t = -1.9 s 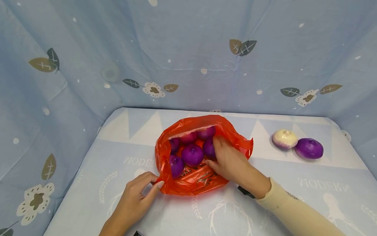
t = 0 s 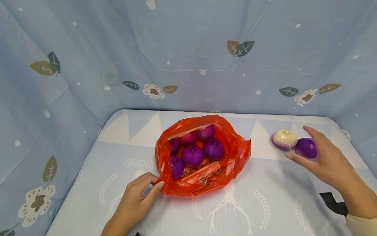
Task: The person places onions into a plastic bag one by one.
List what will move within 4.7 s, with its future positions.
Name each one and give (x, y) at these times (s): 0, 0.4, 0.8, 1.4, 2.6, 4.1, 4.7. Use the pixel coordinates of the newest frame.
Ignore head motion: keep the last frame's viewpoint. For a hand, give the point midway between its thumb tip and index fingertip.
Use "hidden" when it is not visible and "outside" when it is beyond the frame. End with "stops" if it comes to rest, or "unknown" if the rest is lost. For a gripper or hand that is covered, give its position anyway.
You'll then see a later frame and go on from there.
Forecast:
purple onion: (307, 148) (307, 148) (307, 148) (308, 149) (309, 149) (302, 150) (271, 162)
right hand: (296, 141) (307, 142) (312, 143) (312, 147) (312, 149) (303, 150) (270, 164)

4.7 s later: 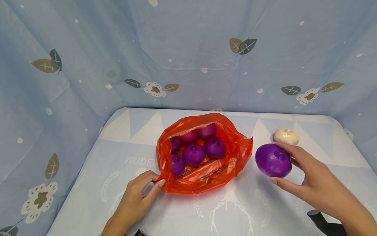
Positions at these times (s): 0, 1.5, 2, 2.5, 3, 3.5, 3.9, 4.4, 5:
purple onion: (273, 161) (196, 174) (192, 178) stops
right hand: (272, 163) (193, 176) (191, 179) (190, 181) (193, 176) (222, 163) (259, 143) (279, 132) (283, 134)

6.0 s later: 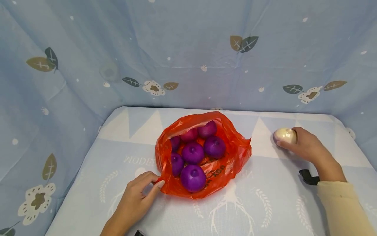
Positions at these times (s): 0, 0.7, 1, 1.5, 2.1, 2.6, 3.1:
white onion with purple base: (285, 137) (284, 143) (279, 149) (271, 155) (227, 173) (211, 165) (211, 168)
right hand: (286, 135) (285, 143) (280, 149) (269, 155) (224, 175) (210, 167) (210, 171)

